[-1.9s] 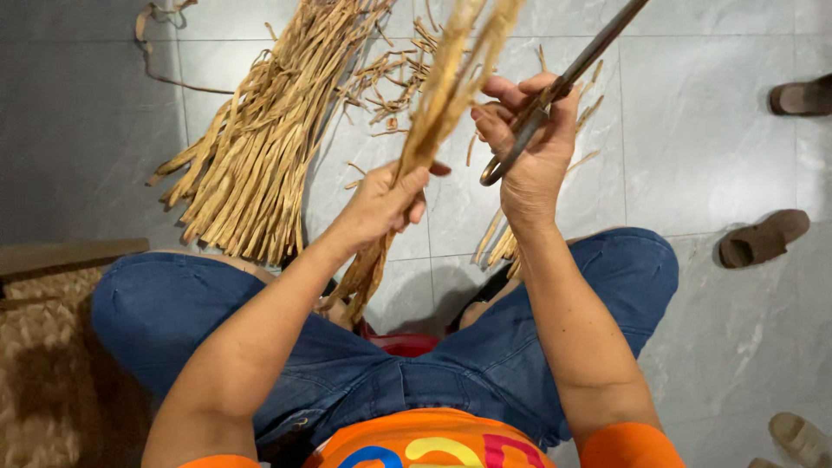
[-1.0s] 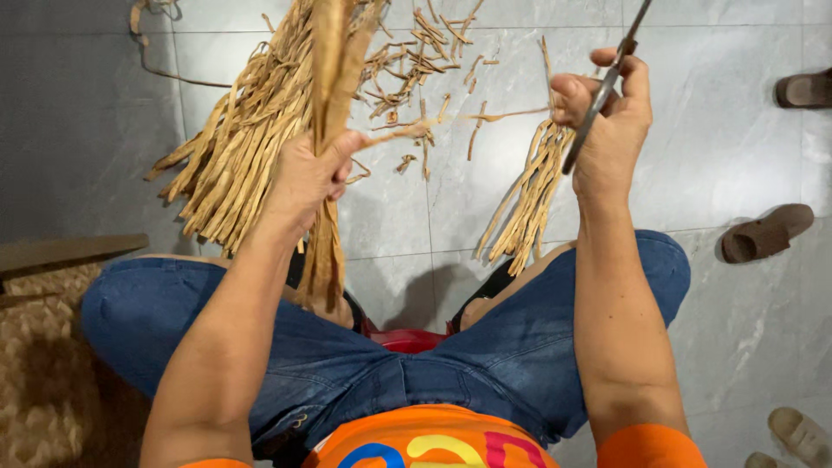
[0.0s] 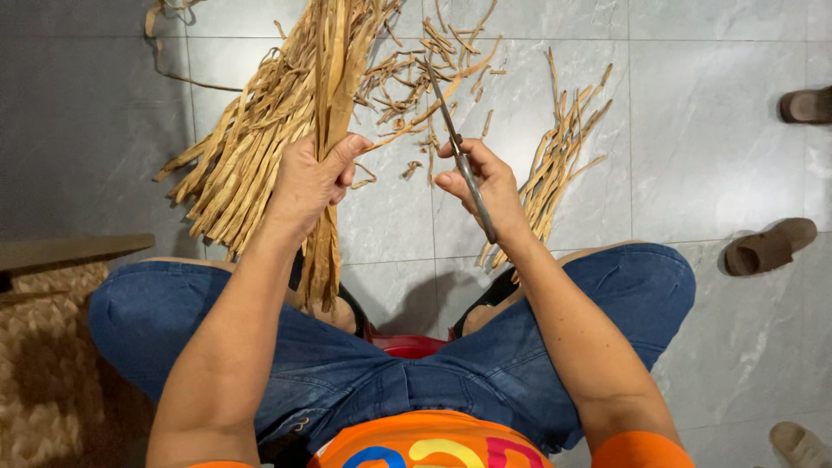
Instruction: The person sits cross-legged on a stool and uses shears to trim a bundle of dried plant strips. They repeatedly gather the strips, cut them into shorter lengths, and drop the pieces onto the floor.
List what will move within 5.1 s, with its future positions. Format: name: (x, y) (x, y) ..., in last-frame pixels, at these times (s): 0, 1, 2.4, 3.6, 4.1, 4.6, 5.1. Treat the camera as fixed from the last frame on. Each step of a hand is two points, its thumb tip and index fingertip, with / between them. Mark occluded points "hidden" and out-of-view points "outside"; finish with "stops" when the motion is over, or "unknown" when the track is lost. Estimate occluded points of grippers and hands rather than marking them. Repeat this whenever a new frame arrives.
metal shears: (459, 149) (538, 85) (584, 75) (609, 42) (402, 167) (529, 167) (574, 149)
bundle of dried plant strips: (330, 149) (376, 149) (373, 149) (360, 148) (354, 133) (528, 155) (561, 147)
left hand: (359, 140)/(361, 150) (387, 159)/(378, 151) (375, 165)/(362, 161) (364, 161)/(356, 157) (346, 93)/(365, 109) (363, 115)/(355, 102) (298, 155)/(285, 153)
right hand: (436, 178)/(443, 155) (505, 126)/(524, 83) (560, 84)/(559, 71) (572, 61)/(583, 59) (383, 205)/(399, 163) (508, 164)/(528, 159) (547, 150)/(561, 153)

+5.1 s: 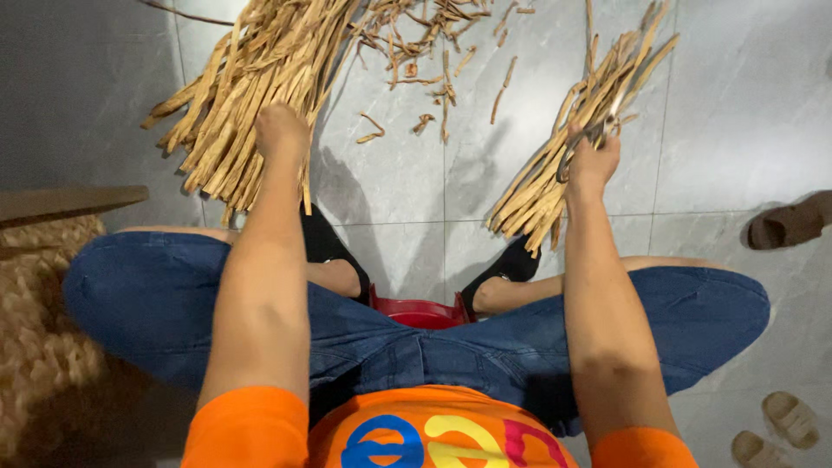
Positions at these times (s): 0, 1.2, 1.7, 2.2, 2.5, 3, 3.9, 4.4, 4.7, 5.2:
metal shears: (606, 126) (601, 69) (580, 78) (499, 114) (463, 133) (462, 145) (430, 189) (423, 207) (513, 130) (563, 57)
bundle of dried plant strips: hidden (309, 67) (339, 73) (341, 49) (355, 46) (379, 56) (384, 85) (309, 77) (322, 88) (343, 101)
single dried plant strip: hidden (373, 120) (401, 121) hidden hidden hidden hidden (421, 95) stops
left hand: (301, 116)/(286, 113) (316, 100)/(317, 112) (330, 100)/(338, 97) (360, 62)/(365, 37) (383, 62)/(376, 28) (411, 98)/(420, 82) (396, 80)/(396, 57) (293, 2)/outside (332, 37)/(355, 43) (382, 85)/(398, 93)
right hand: (576, 126)/(590, 130) (558, 94)/(575, 84) (541, 106)/(558, 94) (466, 148)/(479, 129) (434, 169)/(450, 147) (434, 177)/(447, 151) (411, 214)/(425, 161) (414, 233)/(414, 189) (482, 160)/(496, 104) (536, 88)/(541, 49)

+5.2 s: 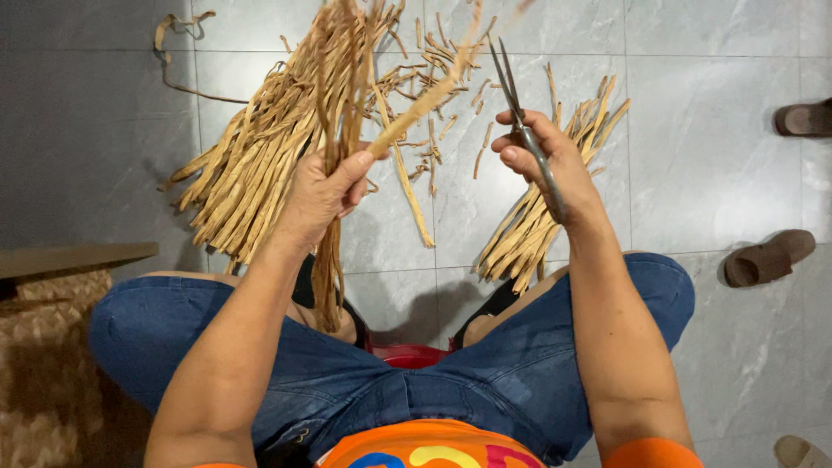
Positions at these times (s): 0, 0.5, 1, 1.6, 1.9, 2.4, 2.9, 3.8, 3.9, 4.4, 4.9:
metal shears: (521, 127) (523, 128) (528, 127) (503, 134) (509, 136) (479, 165) (469, 169) (438, 179) (437, 179) (494, 150) (476, 141)
bundle of dried plant strips: (335, 169) (337, 172) (336, 171) (366, 179) (369, 180) (365, 181) (364, 181) (377, 188) (377, 188) (367, 182) (368, 189)
left hand: (368, 155)/(383, 160) (373, 160)/(386, 166) (372, 157)/(378, 167) (388, 168)/(393, 195) (392, 172)/(383, 205) (390, 172)/(386, 199) (386, 176)/(383, 198) (392, 184)/(390, 157) (393, 183)/(391, 158) (386, 174)/(385, 182) (398, 184)/(398, 184)
right hand: (501, 153)/(504, 120) (503, 150)/(505, 135) (503, 156)/(512, 134) (486, 170)/(490, 139) (486, 164)/(491, 142) (464, 203)/(479, 169) (452, 200)/(465, 181) (427, 223)/(448, 178) (427, 222)/(447, 178) (466, 178)/(477, 151) (457, 167)/(466, 151)

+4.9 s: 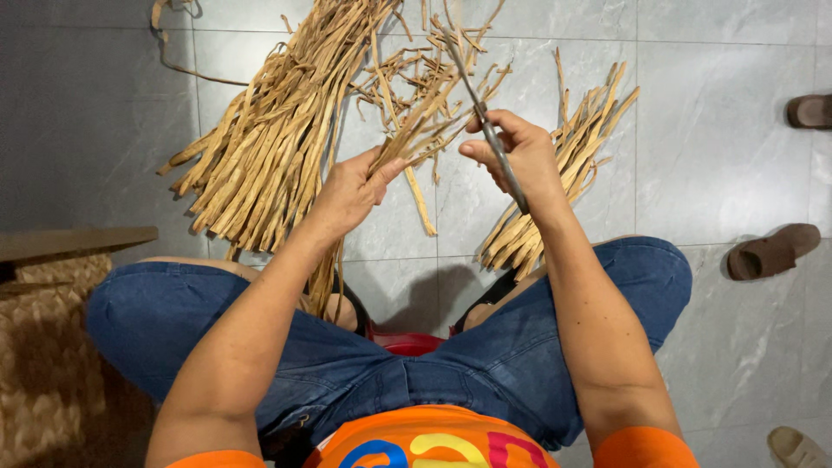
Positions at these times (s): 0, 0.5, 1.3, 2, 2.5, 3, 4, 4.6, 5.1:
metal shears: (484, 120) (435, 160) (581, 178) (625, 105) (603, 101) (573, 98) (579, 87) (543, 103) (549, 99)
bundle of dried plant strips: (372, 169) (333, 153) (588, 158) hidden hidden hidden hidden hidden hidden
single dried plant strip: (407, 166) (407, 166) (407, 166) (380, 111) (318, 123) hidden hidden hidden hidden
bundle of dried plant strips: hidden hidden hidden hidden hidden (331, 136) (341, 149) (370, 152) (388, 125)
left hand: (403, 164)/(402, 165) (320, 84)/(347, 101) (370, 115)/(367, 106) (409, 197)/(403, 182) (322, 206)/(288, 193) (338, 203)/(328, 189) (359, 170)/(357, 169) (395, 170)/(401, 170) (407, 167)/(405, 142)
right hand: (464, 147)/(473, 130) (409, 197)/(422, 159) (553, 182)/(570, 182) (586, 142)/(615, 121) (571, 119)/(584, 112) (545, 112)/(556, 104) (550, 107)/(559, 96) (520, 123)/(530, 111) (522, 124)/(532, 112)

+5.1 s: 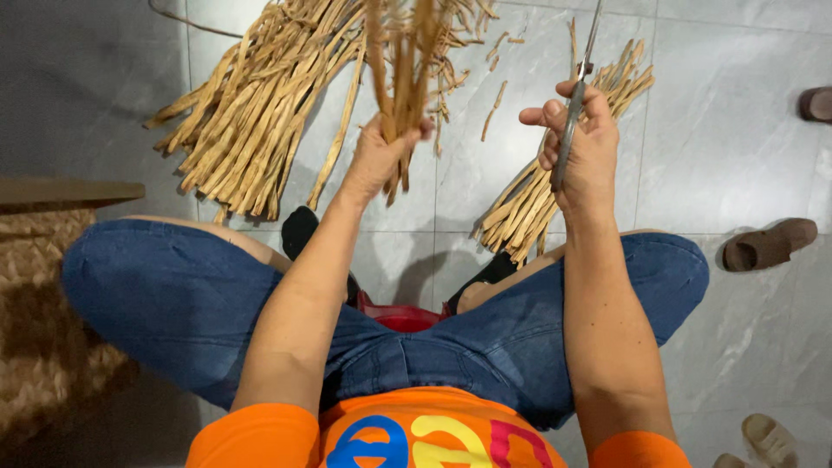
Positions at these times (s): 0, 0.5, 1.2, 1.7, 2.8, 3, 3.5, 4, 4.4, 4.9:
metal shears: (582, 78) (581, 81) (579, 84) (554, 99) (483, 138) (483, 138) (480, 129) (511, 131) (540, 110) (499, 123)
bundle of dried plant strips: (403, 91) (385, 100) (304, 78) (300, 73) (281, 83) (283, 85) (297, 92) (298, 88) (329, 68) (349, 64)
left hand: (418, 139)/(418, 112) (388, 130)/(384, 125) (354, 71)/(365, 67) (362, 64)/(368, 48) (331, 60)/(331, 40) (325, 62)/(324, 41) (364, 78)/(364, 57) (363, 70)/(367, 54) (398, 80)/(404, 64) (416, 83)/(423, 73)
right hand: (551, 103)/(561, 91) (549, 104)/(561, 92) (545, 105)/(558, 94) (525, 125)/(530, 108) (456, 176)/(486, 138) (457, 177)/(482, 138) (453, 166)/(475, 135) (481, 146)/(493, 130) (493, 141)/(518, 106) (470, 157)/(491, 126)

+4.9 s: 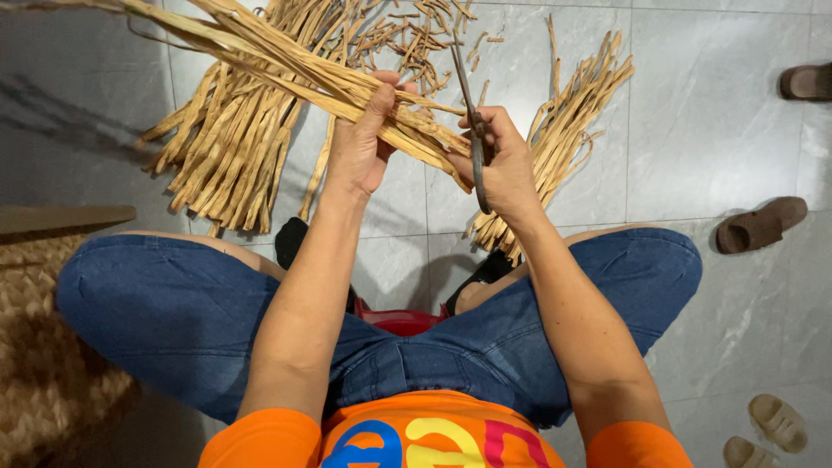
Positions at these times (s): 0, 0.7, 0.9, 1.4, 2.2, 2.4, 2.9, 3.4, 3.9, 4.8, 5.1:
metal shears: (473, 120) (532, 105) (551, 98) (434, 153) (442, 168) (489, 125) (570, 72) (573, 79) (496, 113) (495, 110) (494, 106)
bundle of dried plant strips: (318, 78) (332, 89) (326, 86) (352, 78) (270, 89) (281, 90) (303, 84) (291, 79) (303, 100) (309, 108) (311, 111)
left hand: (385, 89)/(392, 79) (366, 92)/(378, 83) (367, 90)/(378, 86) (413, 110)/(419, 113) (277, 5)/(301, 21) (302, 30)/(313, 45) (341, 82)/(346, 88) (320, 63)/(340, 78) (331, 87)/(360, 119) (352, 107)/(367, 121) (359, 112)/(371, 126)
right hand: (448, 156)/(465, 123) (488, 137)/(504, 109) (509, 121)/(528, 97) (419, 178)/(443, 142) (423, 198)/(430, 158) (460, 163)/(471, 118) (539, 97)/(543, 67) (540, 99)/(544, 82) (470, 144)/(476, 111) (466, 143)/(479, 110) (471, 142)/(481, 115)

